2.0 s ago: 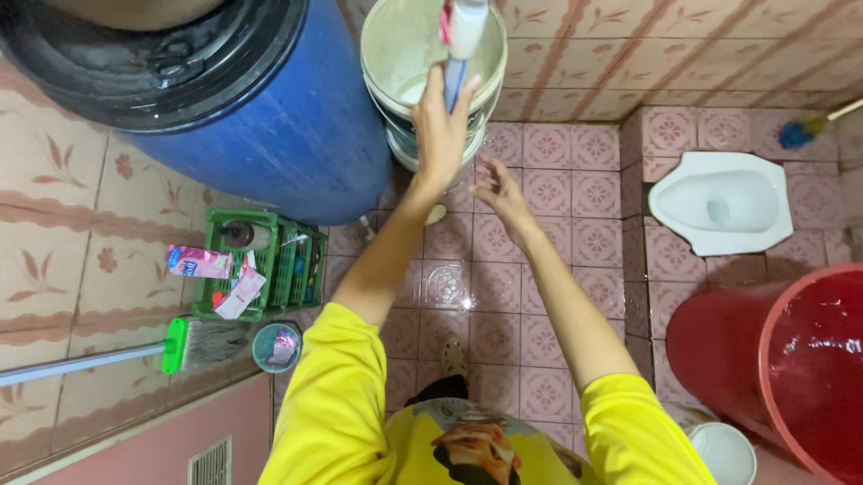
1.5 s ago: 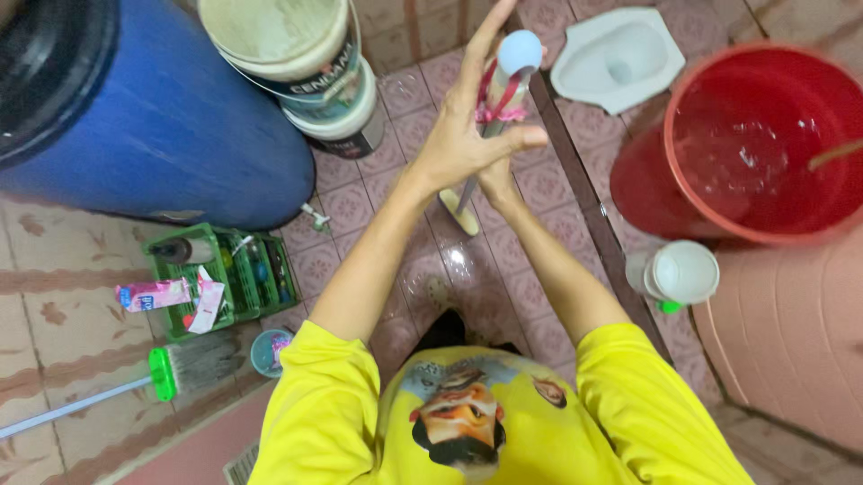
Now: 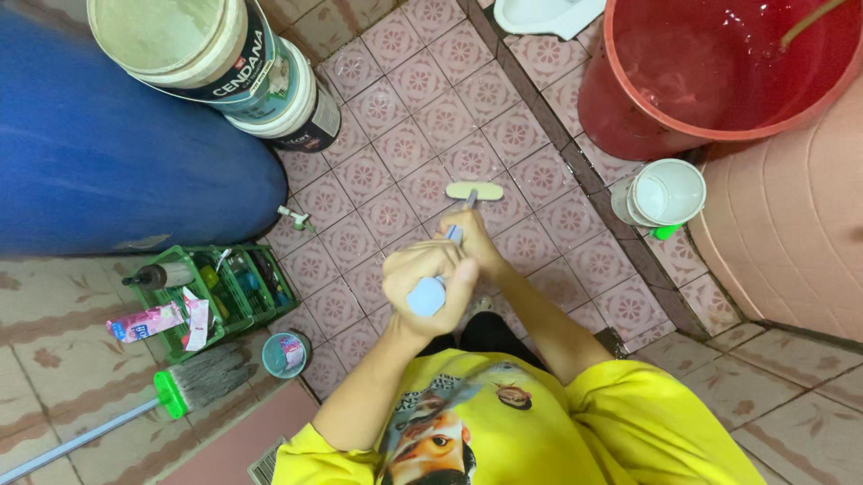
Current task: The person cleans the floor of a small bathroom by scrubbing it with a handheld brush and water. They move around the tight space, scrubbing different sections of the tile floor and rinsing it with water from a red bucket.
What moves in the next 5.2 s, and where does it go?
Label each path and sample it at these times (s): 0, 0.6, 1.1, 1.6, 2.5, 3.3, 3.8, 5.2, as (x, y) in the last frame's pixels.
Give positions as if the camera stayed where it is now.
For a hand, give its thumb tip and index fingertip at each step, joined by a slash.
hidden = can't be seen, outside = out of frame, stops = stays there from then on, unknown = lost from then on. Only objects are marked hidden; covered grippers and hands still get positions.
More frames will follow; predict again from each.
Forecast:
long blue-handled floor brush with cream head: (456, 234) (415, 249) (411, 268) (413, 290) (475, 311) (389, 271) (391, 257) (341, 140)
left hand: (475, 266)/(452, 288) (392, 269)/(379, 289) (376, 287)/(359, 309) (377, 317)/(355, 329) (433, 359)/(407, 360) (366, 331)/(355, 357) (386, 318)/(382, 341) (375, 153)/(366, 155)
right hand: (446, 227)/(460, 231) (408, 241)/(422, 247) (410, 250)/(422, 259) (427, 268)/(431, 279) (477, 288)/(487, 300) (392, 258)/(407, 259) (395, 251)/(407, 248) (372, 147)/(379, 149)

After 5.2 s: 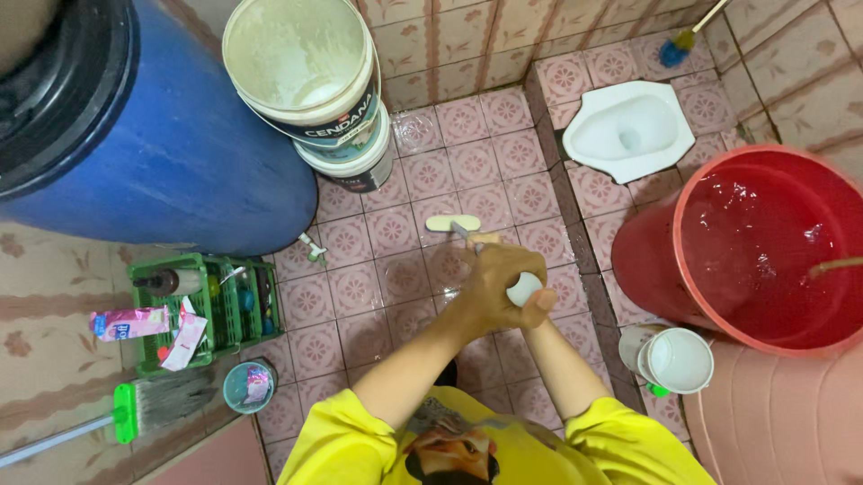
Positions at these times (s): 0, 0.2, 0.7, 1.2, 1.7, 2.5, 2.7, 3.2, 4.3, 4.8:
long blue-handled floor brush with cream head: (479, 248) (482, 201) (506, 177) (550, 143) (574, 137) (578, 123) (598, 112) (615, 110) (554, 116) (511, 124)
left hand: (551, 298)/(528, 288) (556, 238)/(536, 231) (580, 206)/(554, 207) (624, 136)/(612, 147) (656, 140)/(639, 155) (658, 135)/(640, 145) (683, 124)/(662, 132) (708, 124)/(685, 129) (643, 129)/(629, 137) (594, 142)/(584, 147)
right hand: (487, 253)/(488, 255) (492, 225)/(493, 228) (522, 193)/(517, 198) (564, 149)/(538, 159) (547, 167)/(542, 155) (536, 148)/(549, 144) (556, 141)/(568, 138) (573, 146)/(589, 144) (516, 145)/(532, 136) (484, 148)/(496, 145)

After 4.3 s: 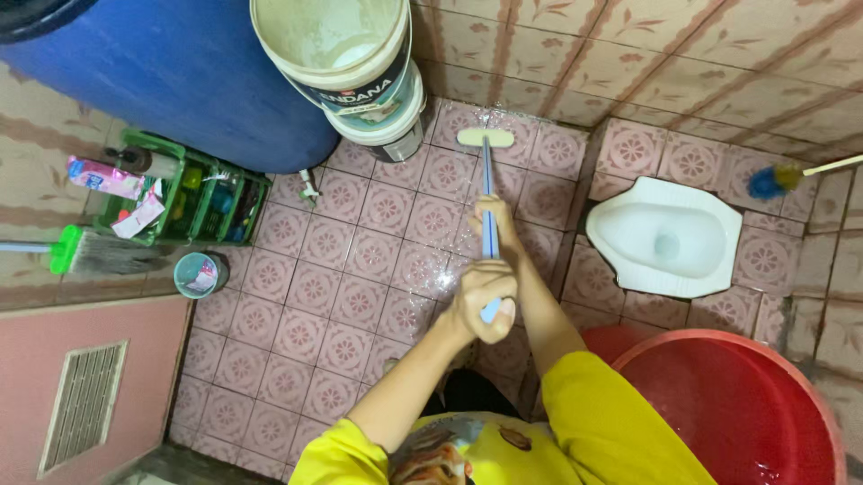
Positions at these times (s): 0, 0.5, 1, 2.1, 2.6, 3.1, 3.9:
long blue-handled floor brush with cream head: (489, 221) (446, 205) (440, 193) (533, 210) (548, 225) (532, 249) (441, 387)
left hand: (514, 302)/(499, 300) (468, 283)/(457, 281) (450, 270)/(441, 268) (535, 289)/(520, 284) (564, 311)/(540, 300) (533, 338)/(517, 327) outside
right hand: (471, 219)/(488, 219) (438, 205)/(448, 209) (433, 195)/(444, 196) (511, 210)/(526, 212) (523, 222)/(537, 225) (515, 234)/(529, 239) (455, 342)/(458, 343)

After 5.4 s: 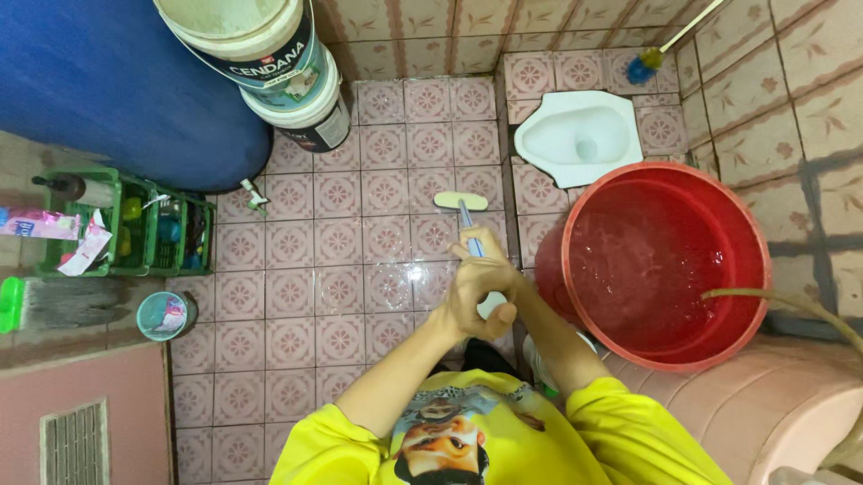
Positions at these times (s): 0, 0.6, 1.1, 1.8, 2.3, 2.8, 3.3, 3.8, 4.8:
long blue-handled floor brush with cream head: (475, 245) (475, 234) (467, 248) (453, 278) (450, 279) (443, 273) (504, 272) (511, 247) (467, 221)
left hand: (516, 308)/(501, 302) (516, 287)/(503, 286) (512, 287)/(495, 284) (477, 339)/(460, 342) (471, 356)/(457, 355) (489, 358)/(470, 350) (432, 255)/(427, 228) (429, 229)/(409, 213) (391, 214)/(360, 210)
right hand: (463, 246)/(460, 247) (464, 243)/(467, 244) (458, 253)/(467, 256) (441, 277)/(457, 277) (444, 280)/(456, 280) (478, 268)/(467, 244) (498, 276)/(501, 278) (507, 251)/(510, 246) (467, 222)/(453, 206)

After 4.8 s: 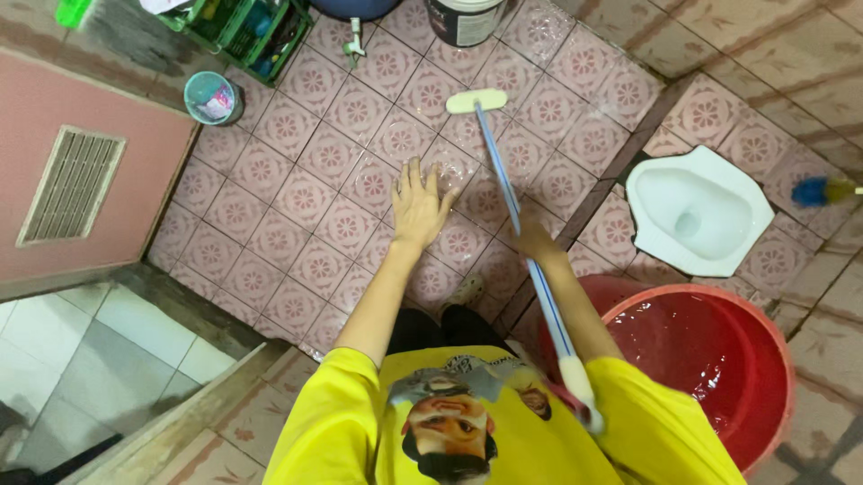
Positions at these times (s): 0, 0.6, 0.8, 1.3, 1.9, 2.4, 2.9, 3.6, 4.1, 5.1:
long blue-handled floor brush with cream head: (522, 236) (463, 220) (434, 182) (394, 150) (400, 152) (422, 151) (468, 97) outside outside outside
left hand: (456, 193)/(432, 165) (354, 187)/(323, 165) (336, 173)/(307, 151) (282, 124)/(260, 100) (310, 101)/(297, 68) (350, 100)/(344, 57) (297, 115)/(360, 49) outside outside outside
right hand: (521, 238)/(521, 211) (456, 216)/(459, 202) (424, 184)/(429, 170) (383, 146)/(393, 137) (391, 150)/(400, 147) (414, 145)/(423, 144) (457, 81)/(461, 92) outside outside (436, 20)/(431, 27)

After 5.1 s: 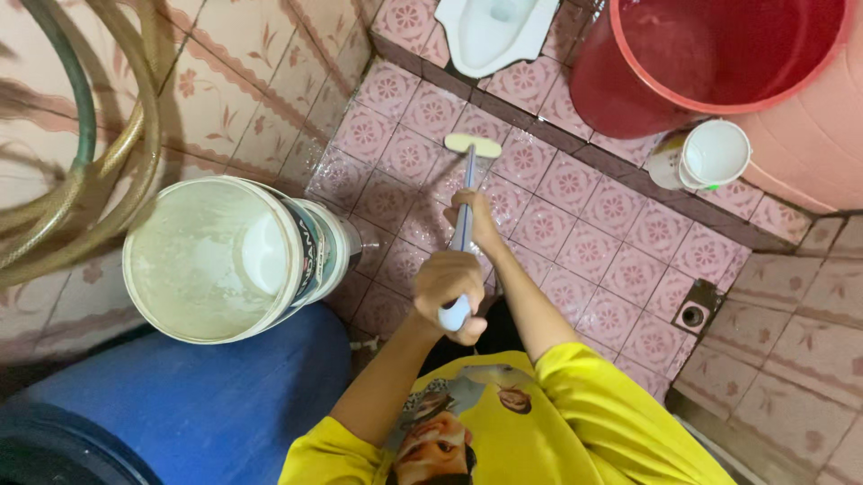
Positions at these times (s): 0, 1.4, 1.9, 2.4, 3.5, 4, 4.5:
long blue-handled floor brush with cream head: (464, 220) (559, 218) (571, 236) (567, 264) (576, 294) (506, 341) (446, 403)
left hand: (488, 318)/(466, 303) (619, 309)/(589, 288) (647, 341)/(611, 313) (663, 365)/(622, 352) (655, 430)/(620, 410) (588, 482)/(559, 468) outside
right hand: (450, 212)/(460, 215) (524, 214)/(538, 221) (529, 229)/(542, 237) (526, 256)/(537, 262) (532, 271)/(548, 274) (474, 310)/(489, 308) (429, 354)/(438, 352)

